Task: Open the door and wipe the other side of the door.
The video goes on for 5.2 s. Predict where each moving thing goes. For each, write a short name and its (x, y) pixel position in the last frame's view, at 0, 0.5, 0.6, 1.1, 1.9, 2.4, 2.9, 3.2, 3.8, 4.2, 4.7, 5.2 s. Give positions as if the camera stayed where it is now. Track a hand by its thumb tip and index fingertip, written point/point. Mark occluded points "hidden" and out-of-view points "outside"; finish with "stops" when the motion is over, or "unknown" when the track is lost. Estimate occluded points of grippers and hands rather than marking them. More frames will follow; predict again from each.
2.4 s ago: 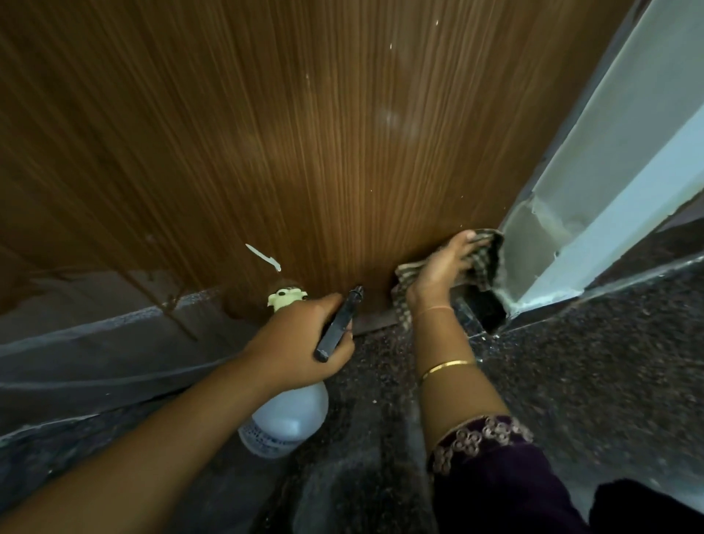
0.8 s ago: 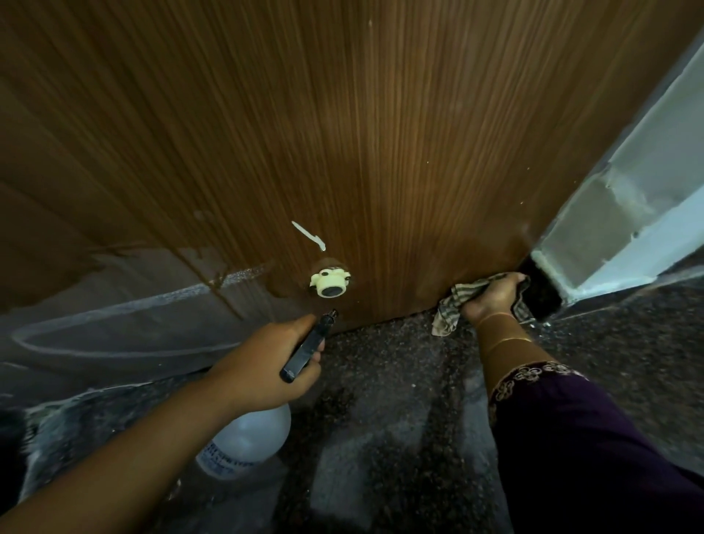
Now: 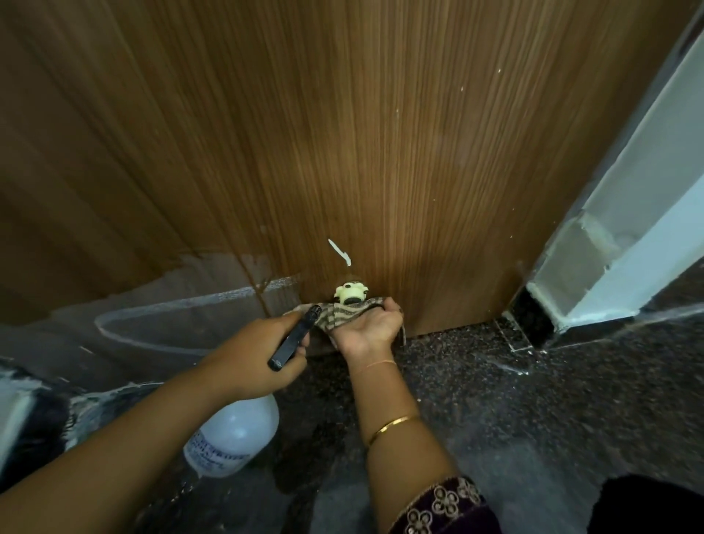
white spray bottle with black trigger: (242, 412) (233, 417) (229, 419) (201, 423) (211, 419) (199, 428) (189, 428) (156, 431) (126, 426) (77, 448) (76, 452) (78, 445)
checkered cloth: (413, 315) (361, 307) (380, 288) (326, 320) (367, 299) (329, 319) (305, 346) (315, 296) (256, 267) (263, 213) (303, 317) (228, 316)
left hand: (308, 355)/(309, 348) (320, 343)/(310, 343) (316, 347)/(307, 346) (280, 347)/(276, 347) (287, 343)/(280, 340) (281, 347)/(277, 343) (258, 345)/(249, 347) (233, 353)/(221, 354) (179, 340)/(171, 343) (124, 366)/(141, 352) (126, 373)/(137, 360) (128, 371)/(134, 358)

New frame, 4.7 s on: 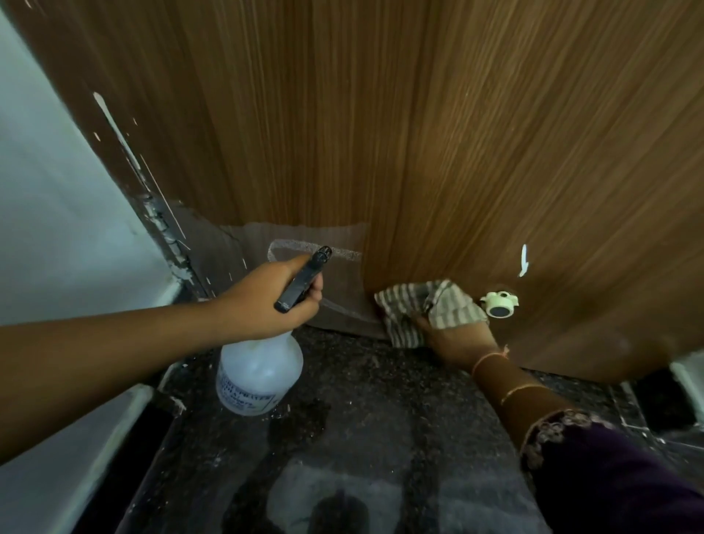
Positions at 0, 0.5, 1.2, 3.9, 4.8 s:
white spray bottle with black trigger: (265, 350) (263, 344) (263, 343) (191, 369) (181, 376)
checkered cloth: (427, 307) (363, 280) (396, 326) (342, 296) (306, 277)
left hand: (319, 300)/(323, 292) (313, 298)/(317, 289) (312, 297)/(315, 292) (260, 310)/(256, 307) (225, 303)/(211, 308)
right hand: (430, 331)/(430, 301) (363, 313)/(368, 282) (386, 349)/(415, 299) (340, 342)/(314, 308) (298, 317)/(311, 286)

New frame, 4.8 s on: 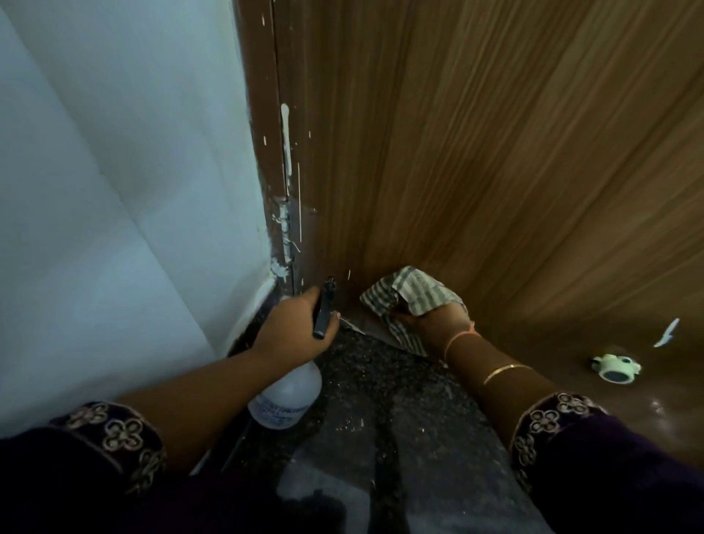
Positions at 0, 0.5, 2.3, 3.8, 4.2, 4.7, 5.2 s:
white spray bottle with black trigger: (292, 378) (291, 346) (282, 350) (286, 358) (283, 377) (293, 369) (295, 363)
checkered cloth: (407, 298) (394, 209) (348, 306) (336, 319) (423, 355) (374, 267) (459, 340)
left hand: (338, 313)/(324, 315) (312, 266)/(300, 275) (281, 288)/(275, 289) (299, 295)/(295, 296) (326, 318)/(315, 319) (335, 305)/(330, 305) (348, 307)/(340, 304)
right hand: (397, 338)/(408, 307) (386, 240)/(375, 203) (348, 341)/(356, 322) (347, 352)/(353, 348) (432, 397)/(436, 380) (378, 299)/(360, 274) (452, 399)/(454, 346)

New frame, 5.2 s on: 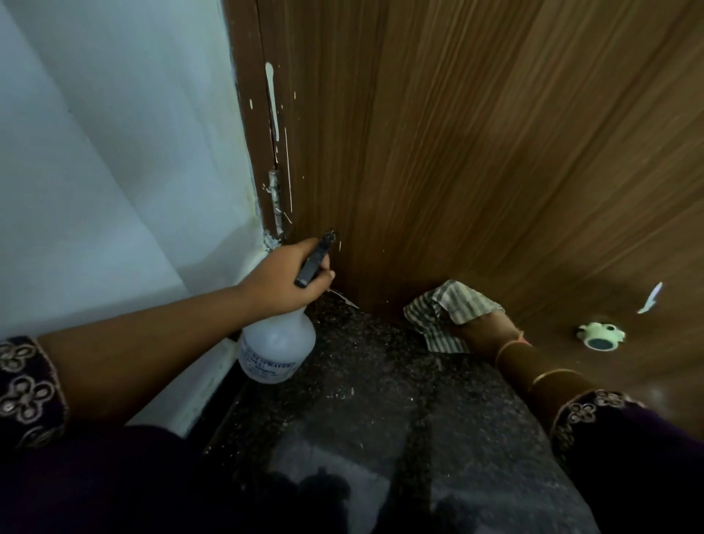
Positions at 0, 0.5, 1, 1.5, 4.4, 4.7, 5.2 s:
white spray bottle with black trigger: (282, 326) (345, 306) (374, 310) (480, 319) hidden hidden hidden
checkered cloth: (449, 312) (454, 196) (498, 202) (571, 289) hidden hidden hidden
left hand: (335, 272)/(328, 270) (378, 236)/(369, 233) (421, 242)/(412, 239) (518, 236)/(515, 235) unknown
right hand: (439, 368)/(444, 318) (446, 233)/(426, 201) (495, 234)/(487, 201) (549, 295)/(585, 265) unknown

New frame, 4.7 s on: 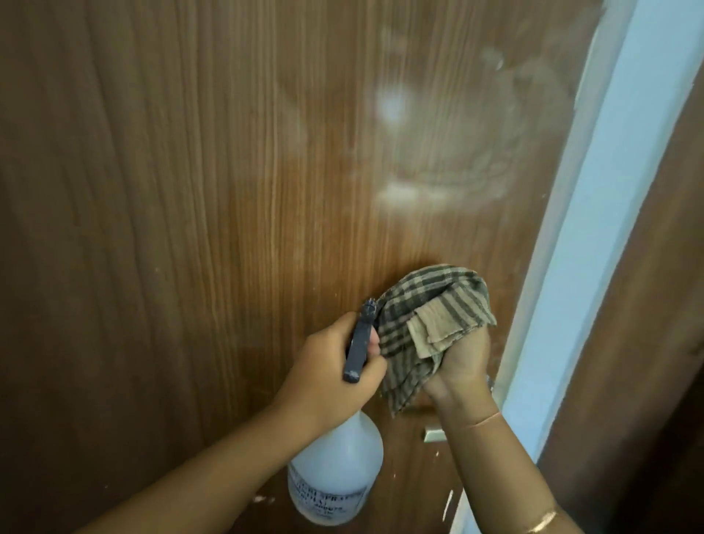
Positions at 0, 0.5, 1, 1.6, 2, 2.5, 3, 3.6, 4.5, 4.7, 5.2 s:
white spray bottle with black trigger: (340, 440) (449, 215) outside outside outside outside outside outside outside outside outside
checkered cloth: (427, 323) (526, 120) outside outside outside outside outside outside outside outside outside
brown wooden door: (269, 242) (269, 242) (269, 242) outside outside outside outside outside outside stops
left hand: (379, 351)/(378, 343) (515, 83)/(509, 83) outside outside outside outside outside outside outside outside outside
right hand: (449, 283)/(424, 284) (547, 48)/(500, 59) outside outside outside outside outside outside outside outside outside

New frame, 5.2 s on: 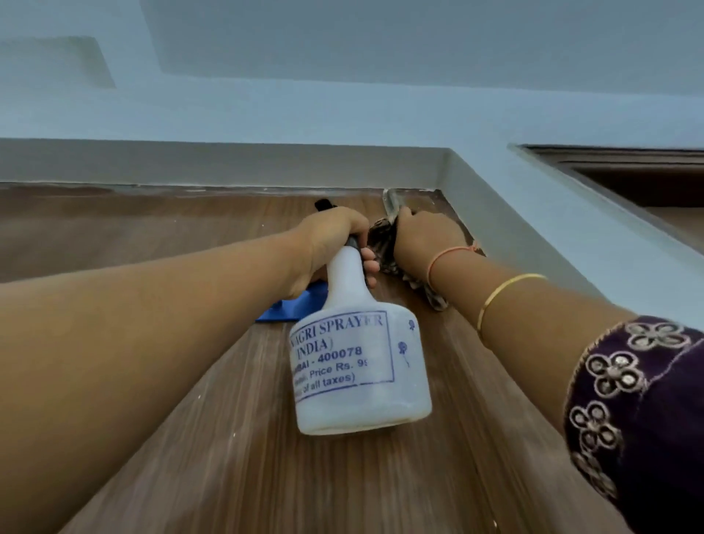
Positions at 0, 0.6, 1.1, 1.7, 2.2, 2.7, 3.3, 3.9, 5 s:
white spray bottle with black trigger: (356, 341) (368, 347) (368, 346) (370, 343) (371, 342) (375, 371) outside hidden hidden
checkered cloth: (391, 251) (409, 241) (411, 262) (414, 269) (403, 259) (415, 262) (472, 429) hidden hidden
left hand: (359, 249)/(363, 249) (362, 247)/(364, 250) (363, 254)/(367, 252) (360, 254)/(365, 254) (358, 256)/(364, 251) (361, 271)/(365, 274) outside unknown
right hand: (406, 233)/(403, 204) (413, 218)/(409, 216) (410, 237)/(398, 230) (385, 247)/(391, 242) (400, 240)/(403, 232) (415, 235)/(417, 228) (446, 378)/(443, 378) unknown

